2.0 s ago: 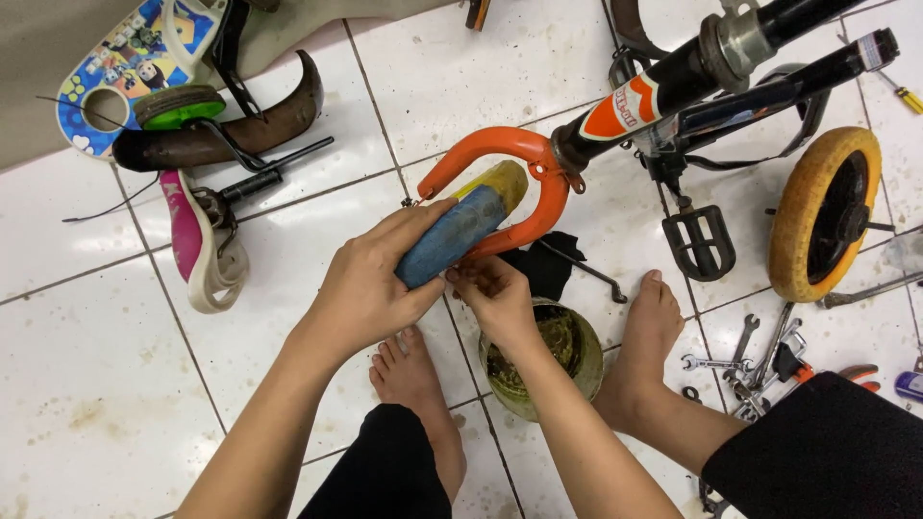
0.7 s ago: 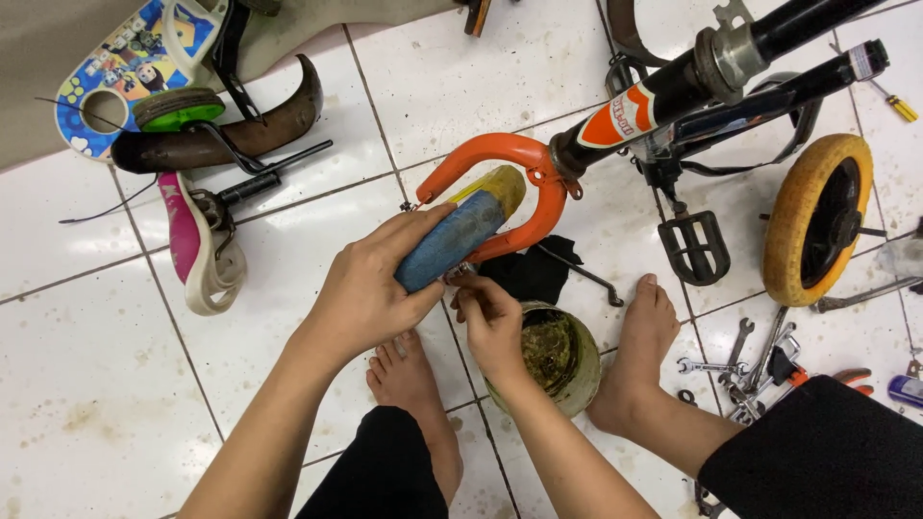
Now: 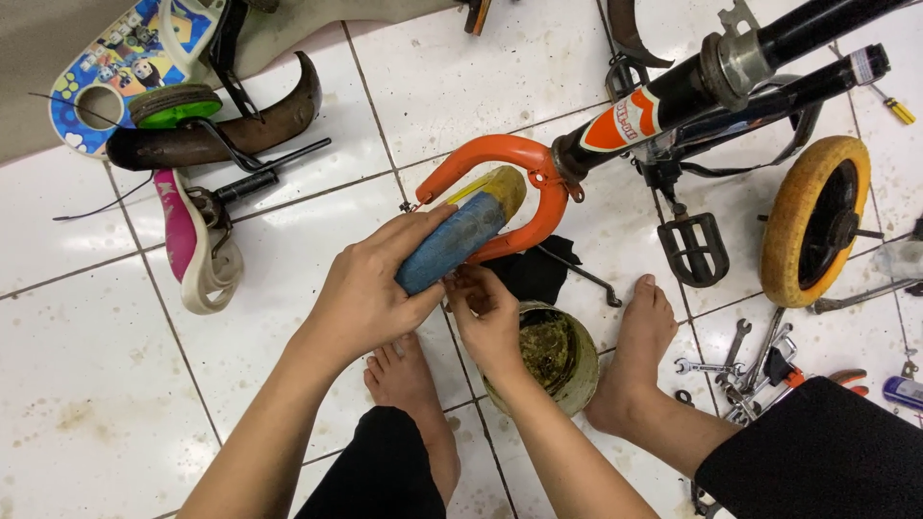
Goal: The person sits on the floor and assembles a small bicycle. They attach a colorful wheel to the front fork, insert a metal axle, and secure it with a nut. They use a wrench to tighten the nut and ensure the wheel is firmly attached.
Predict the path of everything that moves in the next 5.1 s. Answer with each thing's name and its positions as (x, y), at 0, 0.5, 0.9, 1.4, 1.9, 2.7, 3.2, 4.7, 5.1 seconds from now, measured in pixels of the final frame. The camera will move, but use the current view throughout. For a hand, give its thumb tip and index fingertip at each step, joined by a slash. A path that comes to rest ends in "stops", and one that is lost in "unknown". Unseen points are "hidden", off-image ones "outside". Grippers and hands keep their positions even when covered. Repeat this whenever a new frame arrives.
multicolored bicycle wheel: (459, 234) (463, 242) (469, 245) (466, 228) (465, 224) (459, 231) (457, 232) (465, 284) (468, 284)
black bicycle frame with orange fork: (623, 121) (637, 136) (629, 125) (630, 97) (608, 70) (550, 13) (575, 37) (667, 175) (666, 175)
small metal axle nut: (404, 206) (404, 206) (404, 206) (404, 206) (404, 206) (404, 206) (404, 206) (404, 206) (392, 264)
left hand: (436, 289)/(451, 214) (460, 303)/(470, 221) (470, 305)/(473, 220) (460, 288)/(460, 206) (459, 282)/(455, 203) (456, 289)/(452, 206) (457, 293)/(456, 212) (403, 273)/(409, 261) (423, 265)/(426, 259)
right hand: (453, 284)/(452, 276) (469, 277)/(463, 261) (475, 276)/(466, 255) (475, 260)/(455, 272) (469, 263)/(463, 282) (565, 44)/outside outside (653, 141)/(720, 105) (658, 139)/(740, 89)

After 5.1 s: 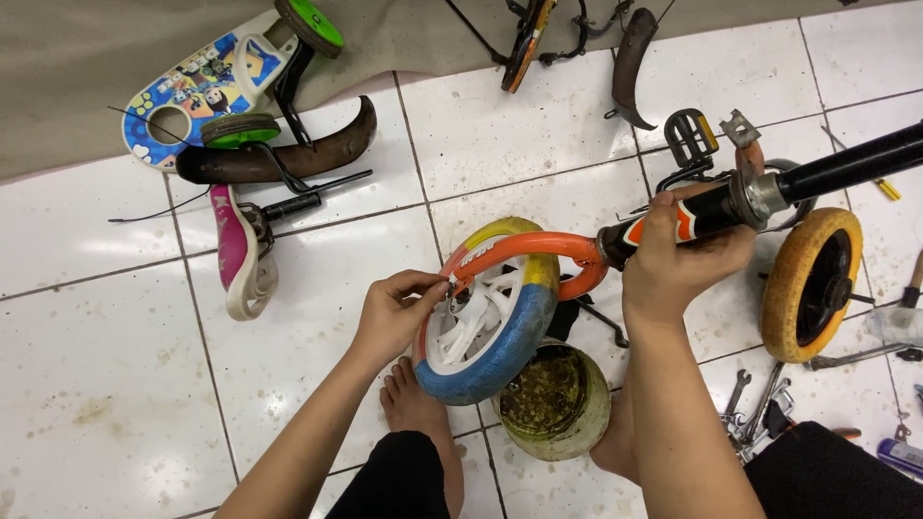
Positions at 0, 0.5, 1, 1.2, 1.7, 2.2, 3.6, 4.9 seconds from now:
multicolored bicycle wheel: (485, 310) (487, 311) (496, 320) (497, 318) (497, 312) (496, 312) (496, 315) (513, 300)
left hand: (445, 290)/(447, 284) (451, 278)/(450, 299) (452, 300)/(449, 315) (456, 303)/(447, 317) (455, 306)/(449, 315) (453, 309)/(448, 315) (453, 306)/(443, 318) (511, 386)/(497, 261)
right hand: (667, 194)/(738, 160) (662, 198)/(742, 149) (656, 188)/(718, 140) (659, 187)/(718, 150) (660, 183)/(689, 182) (658, 180)/(684, 184) (656, 185)/(695, 175) (668, 190)/(765, 161)

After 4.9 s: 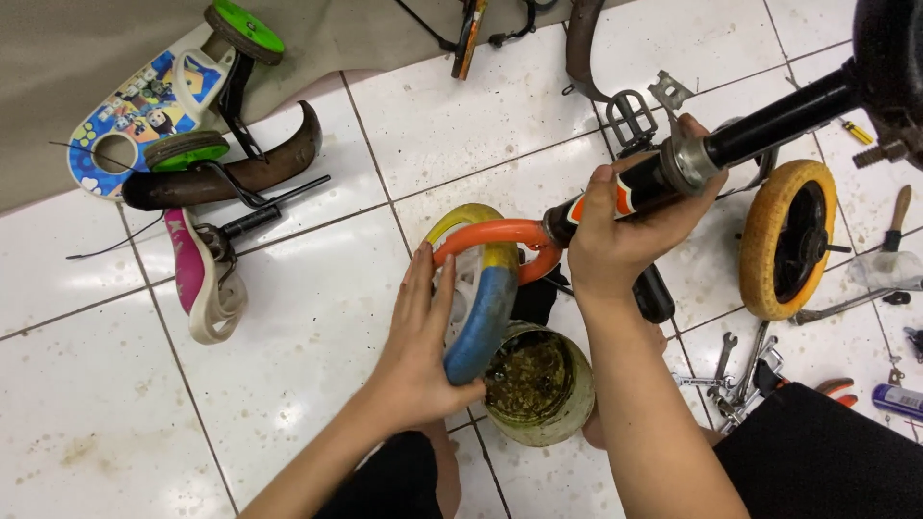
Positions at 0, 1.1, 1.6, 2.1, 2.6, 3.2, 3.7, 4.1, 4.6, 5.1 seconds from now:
multicolored bicycle wheel: (475, 293) (454, 251) stops
black bicycle frame with orange fork: (609, 199) (571, 134) (591, 173) (590, 164) (581, 160) (585, 161) (582, 162) (579, 159) (585, 160) (586, 163)
left hand: (482, 380)/(453, 254) (424, 308)/(446, 181) (425, 306)/(448, 187) (430, 305)/(448, 184) (429, 301)/(444, 182) stops
right hand: (612, 165)/(702, 125) (506, 300)/(500, 293) (447, 311)/(451, 300) (449, 300)/(437, 305) (447, 299)/(438, 307) (443, 297)/(433, 314) (445, 298)/(435, 310) (451, 288)/(439, 309) stops

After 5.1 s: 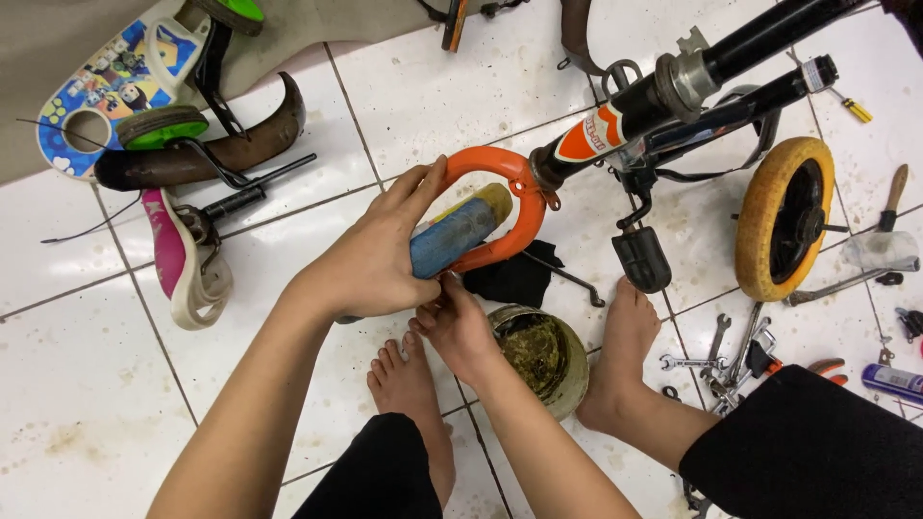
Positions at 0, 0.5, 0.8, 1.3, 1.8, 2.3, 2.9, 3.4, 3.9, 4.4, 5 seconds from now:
multicolored bicycle wheel: (456, 234) (452, 231) (455, 233) (453, 239) (453, 235) (456, 240) (454, 236) (452, 237) (411, 252) stops
black bicycle frame with orange fork: (591, 134) (584, 132) (585, 135) (585, 142) (588, 141) (594, 153) (601, 154) (611, 159) (605, 170) (616, 163) (615, 169)
left hand: (423, 285)/(438, 154) (422, 287)/(436, 156) (425, 289)/(437, 160) (425, 292)/(436, 163) (422, 292)/(435, 161) (422, 299)/(434, 164) (425, 297)/(436, 167) (422, 297)/(434, 169) (438, 295)/(426, 254) (435, 304)/(408, 264) (437, 306)/(412, 265)
right hand: (446, 269)/(434, 289) (447, 270)/(425, 285) (446, 278)/(435, 288) (437, 277)/(420, 298) (439, 281)/(428, 293) (445, 276)/(433, 291) (447, 289)/(430, 275) (450, 303)/(454, 279) (464, 325)/(465, 317) (448, 316)/(453, 311) (460, 301)/(458, 293)

